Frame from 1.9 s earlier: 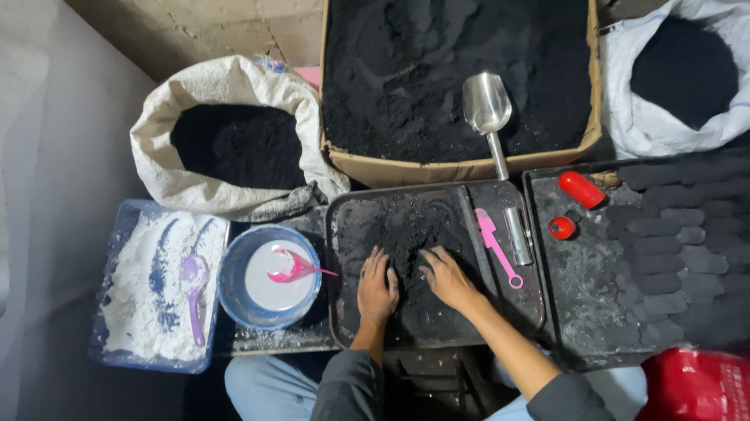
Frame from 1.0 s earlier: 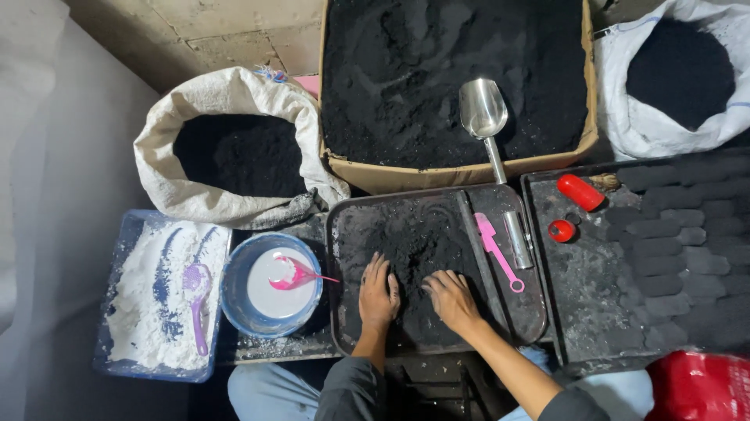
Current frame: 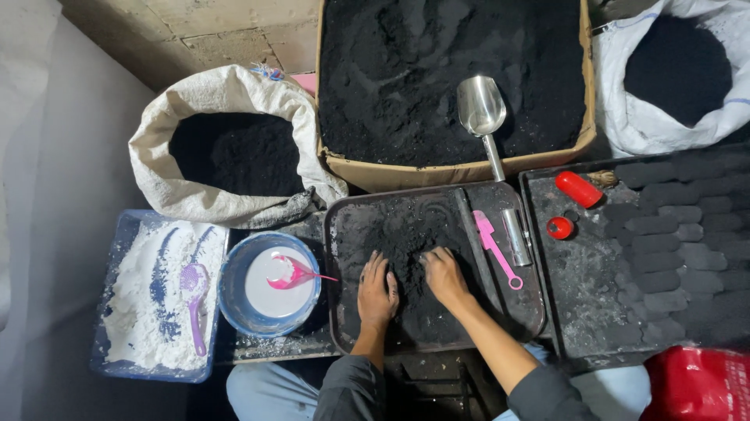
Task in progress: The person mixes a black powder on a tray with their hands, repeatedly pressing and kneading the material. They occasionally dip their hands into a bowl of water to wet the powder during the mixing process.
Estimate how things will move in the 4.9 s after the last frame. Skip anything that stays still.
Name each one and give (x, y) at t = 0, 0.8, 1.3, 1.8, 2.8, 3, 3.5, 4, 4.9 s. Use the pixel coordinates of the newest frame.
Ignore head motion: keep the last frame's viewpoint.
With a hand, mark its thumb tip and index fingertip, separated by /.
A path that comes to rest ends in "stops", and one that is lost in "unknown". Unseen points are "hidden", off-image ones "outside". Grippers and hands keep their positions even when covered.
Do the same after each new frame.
right hand: (423, 261)/(423, 258) (425, 259)/(420, 247) (423, 251)/(422, 247) (428, 239)/(424, 227) (428, 246)/(424, 244) (423, 256)/(425, 252) (416, 250)/(417, 238) (398, 225)/(403, 224) (393, 269)/(410, 228)

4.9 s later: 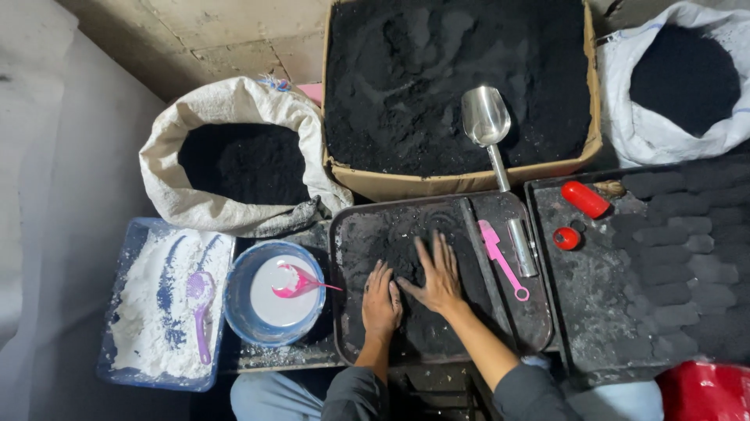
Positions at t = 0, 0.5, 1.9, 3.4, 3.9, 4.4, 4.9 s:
pile of black powder mixture: (411, 267) (410, 269) (409, 281) (427, 276) (416, 285) (419, 287) (423, 297)
left hand: (391, 283)/(390, 270) (391, 283)/(389, 271) (398, 276)/(399, 257) (430, 266)/(419, 273) (404, 297)/(417, 270) (401, 287)/(414, 263) (409, 272)/(407, 273)
right hand: (399, 280)/(416, 239) (419, 271)/(416, 261) (402, 271)/(400, 264) (432, 293)/(431, 284) (427, 290)/(427, 275) (435, 294)/(433, 278) (442, 299)/(454, 285)

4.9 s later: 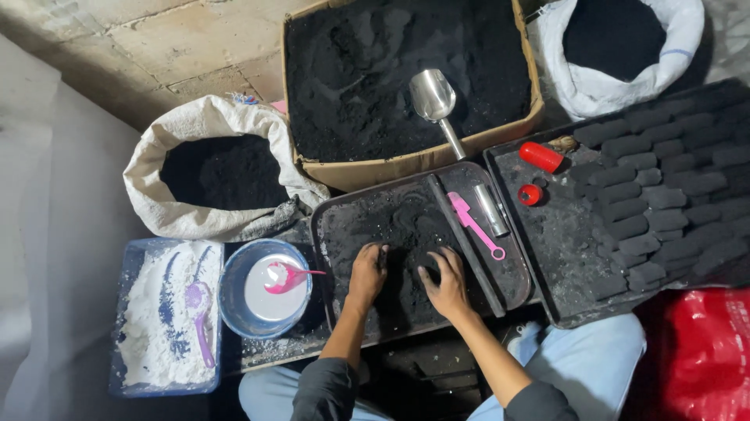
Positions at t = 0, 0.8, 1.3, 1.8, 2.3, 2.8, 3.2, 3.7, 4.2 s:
long black rod: (466, 244) (462, 242) (510, 209) (519, 222) (522, 231) stops
pile of black powder mixture: (403, 269) (413, 261) (416, 258) (416, 258) (409, 260) (397, 258) (395, 267) stops
left hand: (387, 248)/(386, 250) (379, 267)/(370, 252) (376, 266)/(371, 251) (376, 265)/(371, 251) (376, 267)/(371, 250) (375, 268)/(368, 248) (384, 271)/(377, 249) stops
right hand: (420, 266)/(430, 252) (453, 240)/(462, 229) (508, 214)/(515, 208) (521, 219)/(523, 215) (426, 259)/(442, 226) (373, 258)/(371, 232) (399, 284)/(393, 257) (397, 267)/(394, 252) (395, 296)/(395, 239)

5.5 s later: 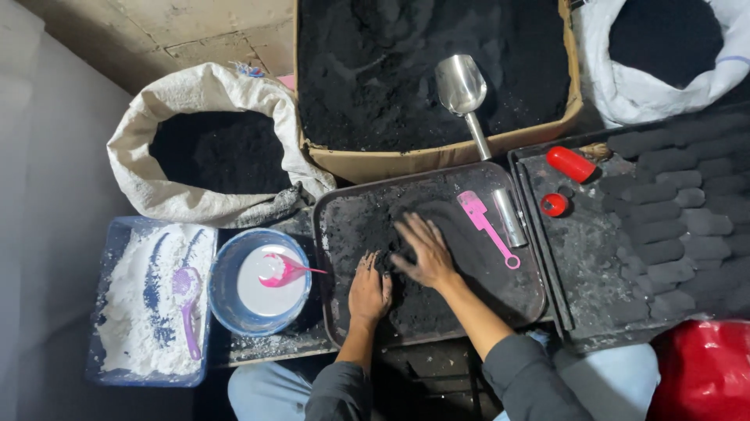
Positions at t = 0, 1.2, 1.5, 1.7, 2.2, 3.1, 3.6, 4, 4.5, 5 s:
pile of black powder mixture: (405, 269) (403, 261) (400, 260) (399, 260) (403, 258) (404, 265) (408, 257) (413, 257) (417, 258) (407, 265)
left hand: (388, 274)/(379, 252) (386, 276)/(379, 256) (384, 277)/(379, 255) (383, 276)/(378, 253) (384, 277)/(380, 254) (374, 264)/(376, 250) (422, 244)/(410, 214) (408, 261)/(405, 242) (405, 265)/(413, 230) (402, 275)/(397, 250)
right hand: (390, 260)/(396, 222) (413, 243)/(410, 235) (396, 233)/(388, 229) (403, 223)/(401, 213) (400, 228)/(404, 227) (426, 262)/(427, 253) (405, 281)/(426, 244) (405, 282)/(427, 246) (410, 282)/(428, 249) (408, 308)/(416, 251)

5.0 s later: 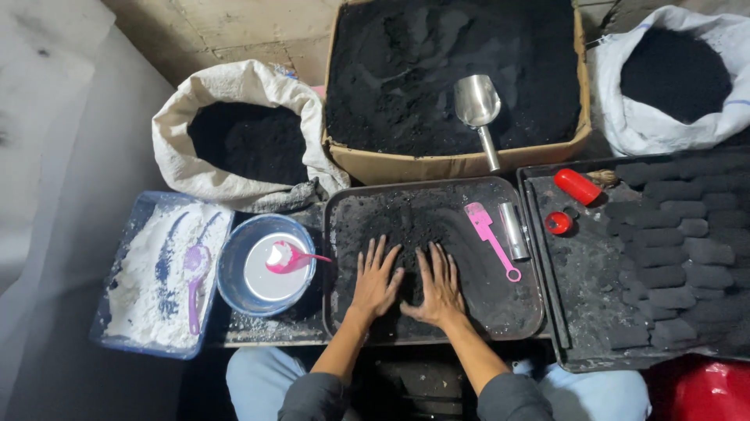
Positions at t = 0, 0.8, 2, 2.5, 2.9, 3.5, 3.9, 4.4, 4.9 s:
pile of black powder mixture: (408, 262) (407, 251) (411, 261) (406, 254) (406, 254) (405, 252) (397, 252) (404, 249) (408, 247)
left hand: (402, 270)/(399, 247) (404, 243)/(408, 230) (405, 266)/(398, 238) (394, 252)/(389, 230) (402, 250)/(396, 229) (403, 261)/(392, 233) (389, 258)/(382, 234) (384, 283)/(356, 257) (402, 244)/(397, 221)
right hand: (404, 306)/(418, 249) (412, 265)/(409, 256) (408, 283)/(410, 270) (399, 243)/(398, 241) (409, 276)/(412, 247) (405, 265)/(396, 236) (406, 263)/(395, 245) (411, 317)/(445, 253) (409, 252)/(401, 227)

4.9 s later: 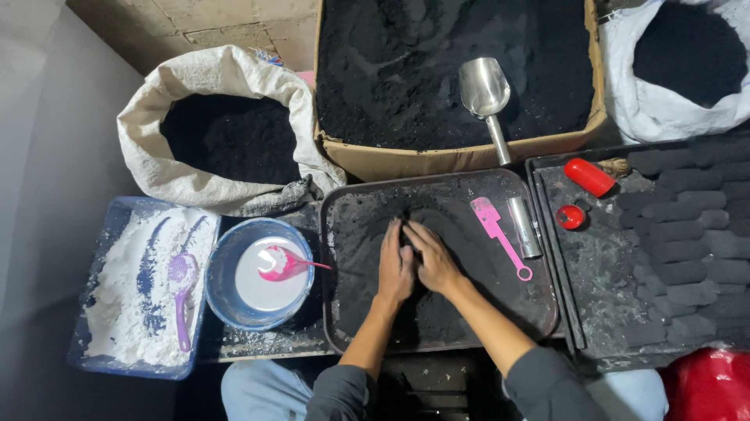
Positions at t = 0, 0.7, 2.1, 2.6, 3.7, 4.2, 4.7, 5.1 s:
pile of black powder mixture: (411, 249) (415, 245) (410, 247) (408, 250) (419, 263) (420, 266) (414, 260) (402, 255)
left hand: (406, 248)/(399, 222) (411, 228)/(407, 244) (387, 267)/(378, 242) (402, 281)/(376, 265) (406, 259)/(404, 234) (414, 347)/(400, 260) (404, 306)/(402, 244) (394, 288)/(379, 248)
right hand: (412, 254)/(403, 228) (418, 236)/(422, 246) (391, 253)/(403, 253) (414, 223)/(402, 211) (423, 299)/(432, 242) (445, 341)/(441, 258) (434, 286)/(424, 248) (406, 316)/(416, 251)

